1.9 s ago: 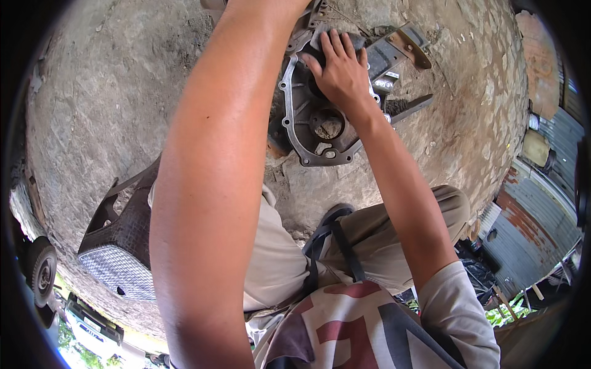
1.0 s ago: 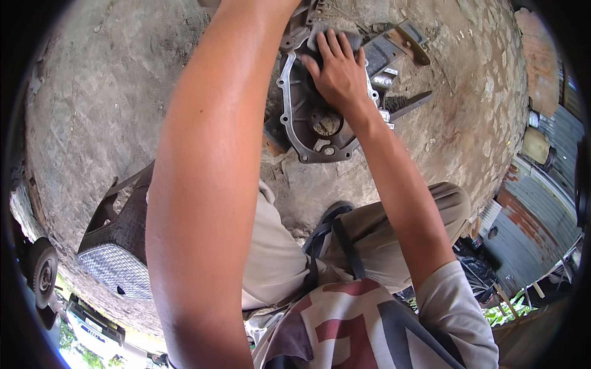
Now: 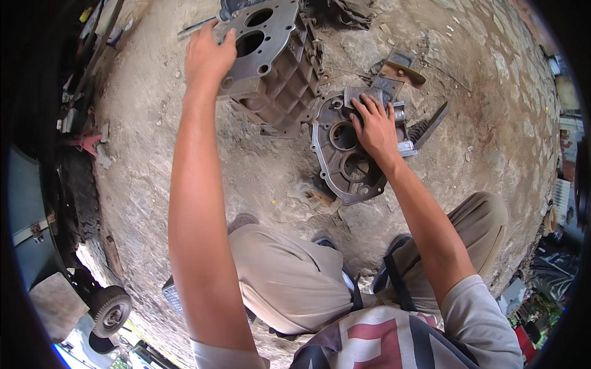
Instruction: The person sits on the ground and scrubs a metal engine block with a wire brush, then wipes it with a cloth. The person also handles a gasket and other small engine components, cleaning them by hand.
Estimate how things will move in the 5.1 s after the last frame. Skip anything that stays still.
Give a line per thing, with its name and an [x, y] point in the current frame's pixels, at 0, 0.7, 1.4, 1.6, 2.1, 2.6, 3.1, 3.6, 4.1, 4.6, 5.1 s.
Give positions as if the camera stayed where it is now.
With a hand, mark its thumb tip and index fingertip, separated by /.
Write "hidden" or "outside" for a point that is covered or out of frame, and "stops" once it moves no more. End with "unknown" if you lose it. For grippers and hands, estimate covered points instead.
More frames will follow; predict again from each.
ribbed cast-iron gearbox housing: [272, 66] [266, 70] [259, 84] [262, 85] [255, 101] [268, 111] [267, 110] [263, 93] [255, 89] [251, 87] [247, 87]
reddish-brown and gray sandpaper piece: [362, 98] [358, 99] [359, 99] [358, 99] [350, 102] [352, 96] [371, 140] [375, 154] [376, 224] [358, 223] [302, 96]
left hand: [237, 29]/[209, 18] [232, 49]/[206, 48] [253, 15]/[244, 13] [251, 15]/[240, 19] [234, 30]/[220, 33] [270, 60]/[238, 43] [275, 64]/[243, 43] [271, 78]/[243, 55] [264, 93]/[239, 70] [283, 103]/[254, 78] [251, 88]/[246, 60]
right hand: [353, 116]/[356, 99] [348, 119]/[350, 101] [351, 123]/[352, 102] [350, 122]/[352, 102] [348, 126]/[345, 103] [352, 113]/[347, 104] [377, 159]/[368, 150] [382, 157]/[378, 154] [383, 207]/[379, 211] [346, 222]/[349, 219] [286, 103]/[299, 97]

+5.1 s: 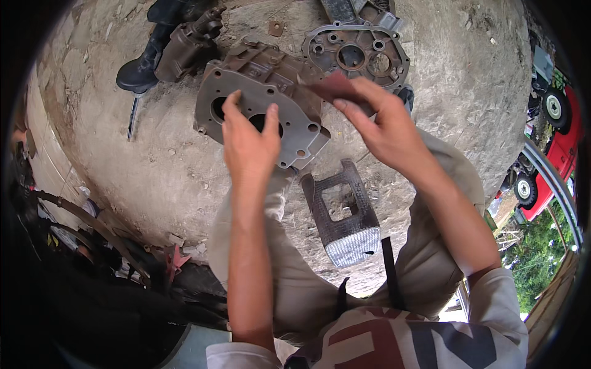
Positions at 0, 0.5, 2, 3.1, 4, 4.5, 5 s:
oval metal gearbox cover plate: [356, 58] [356, 58] [356, 58] [356, 58] [361, 57] [343, 67] [211, 211]
reddish-brown and gray sandpaper piece: [337, 89] [372, 93] [307, 103] [406, 64] [409, 63] [423, 43] [253, 148]
left hand: [274, 107]/[234, 94] [282, 94]/[240, 81] [137, 172]/[124, 138] [289, 189]/[267, 148] [313, 209]/[301, 173] [222, 197]/[186, 169] [149, 269]/[124, 240]
right hand: [339, 108]/[333, 90] [387, 102]/[366, 72] [309, 128]/[292, 113] [403, 66]/[402, 64] [402, 55]/[404, 54] [401, 33]/[407, 24] [221, 170]/[241, 137]

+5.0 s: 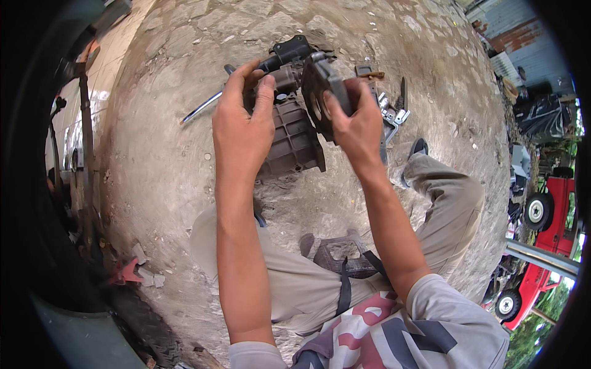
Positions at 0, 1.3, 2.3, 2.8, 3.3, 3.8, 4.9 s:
oval metal gearbox cover plate: [323, 97] [339, 168] [329, 170] [313, 180] [322, 180] [329, 160] [348, 203]
reddish-brown and gray sandpaper piece: [354, 89] [353, 206] [355, 203] [353, 208] [357, 207] [368, 120] [360, 198]
left hand: [267, 78]/[255, 66] [325, 161]/[321, 131] [292, 164]/[295, 134] [310, 174]/[317, 139] [323, 181]/[335, 155] [325, 190]/[334, 181] [333, 191]/[345, 168]
right hand: [331, 93]/[346, 89] [336, 215]/[351, 203] [337, 218]/[352, 198] [361, 225]/[353, 206] [361, 226]/[355, 201] [370, 123]/[361, 110] [349, 214]/[357, 192]

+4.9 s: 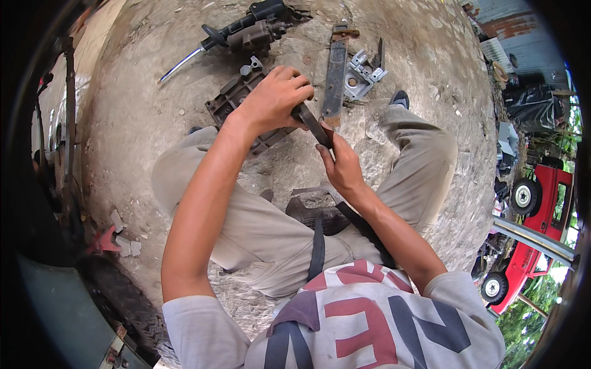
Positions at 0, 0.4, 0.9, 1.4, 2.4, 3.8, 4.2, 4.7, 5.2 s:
oval metal gearbox cover plate: [305, 115] [282, 84] [280, 80] [284, 82] [284, 88] [287, 84] [286, 82] [261, 86] [276, 89]
reddish-brown and gray sandpaper piece: [327, 129] [300, 93] [288, 82] [292, 99] [278, 73] [289, 96] [285, 76] [261, 85] [261, 61]
left hand: [297, 122]/[308, 95] [263, 91]/[272, 52] [249, 73]/[272, 55] [248, 73]/[270, 45] [265, 76]/[275, 53] [269, 80]/[276, 50] [272, 77]/[278, 50] [252, 79]/[257, 52] [250, 81]/[253, 49]
right hand: [316, 147]/[323, 122] [291, 108]/[300, 91] [293, 104]/[288, 75] [297, 113]/[286, 85] [288, 94]/[279, 69] [293, 111]/[283, 84] [292, 97]/[281, 73] [280, 104]/[265, 81] [283, 77]/[268, 64]

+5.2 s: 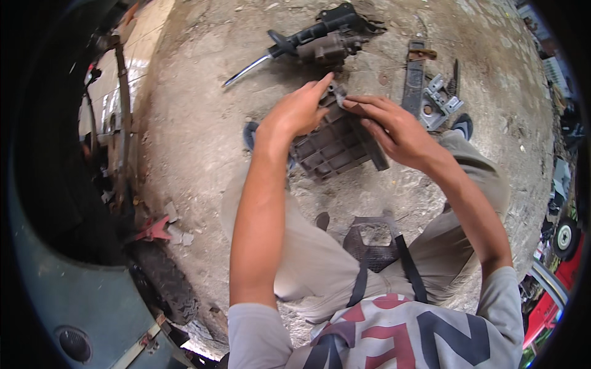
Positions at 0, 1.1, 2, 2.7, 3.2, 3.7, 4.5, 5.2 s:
oval metal gearbox cover plate: [356, 125] [349, 129] [355, 126] [353, 127] [353, 125] [372, 123] [371, 121] [349, 128]
reddish-brown and gray sandpaper piece: [344, 100] [343, 97] [353, 106] [347, 97] [348, 98] [375, 99] [385, 101] [342, 85]
left hand: [328, 112]/[331, 74] [310, 76]/[314, 52] [324, 88]/[337, 72] [318, 86]/[335, 72] [315, 88]/[335, 74] [340, 149]/[368, 153] [330, 142]/[361, 149] [305, 87]/[328, 76]
right hand: [366, 122]/[350, 105] [353, 113]/[344, 97] [359, 116]/[350, 102] [354, 114]/[344, 100] [356, 116]/[346, 104] [382, 128]/[377, 114] [392, 128]/[388, 119] [358, 108]/[347, 90]

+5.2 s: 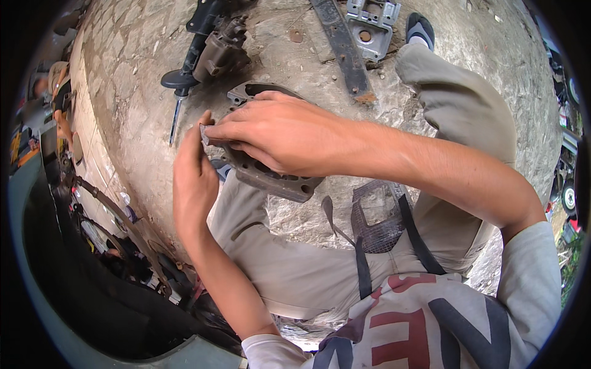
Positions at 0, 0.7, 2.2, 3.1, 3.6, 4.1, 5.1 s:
oval metal gearbox cover plate: [266, 148] [277, 141] [272, 147] [277, 136] [277, 137] [276, 135] [276, 143]
reddish-brown and gray sandpaper piece: [210, 136] [230, 124] [208, 132] [238, 118] [241, 123] [242, 119] [241, 126]
left hand: [196, 148]/[208, 116] [223, 134]/[227, 109] [229, 134]/[231, 121] [233, 139]/[222, 110] [230, 140]/[223, 110] [229, 143]/[220, 106] [228, 145]/[233, 116]
right hand: [244, 143]/[221, 131] [243, 138]/[231, 120] [224, 139]/[217, 128] [250, 128]/[238, 113] [251, 135]/[240, 119] [254, 132]/[246, 117] [253, 138]/[240, 125]

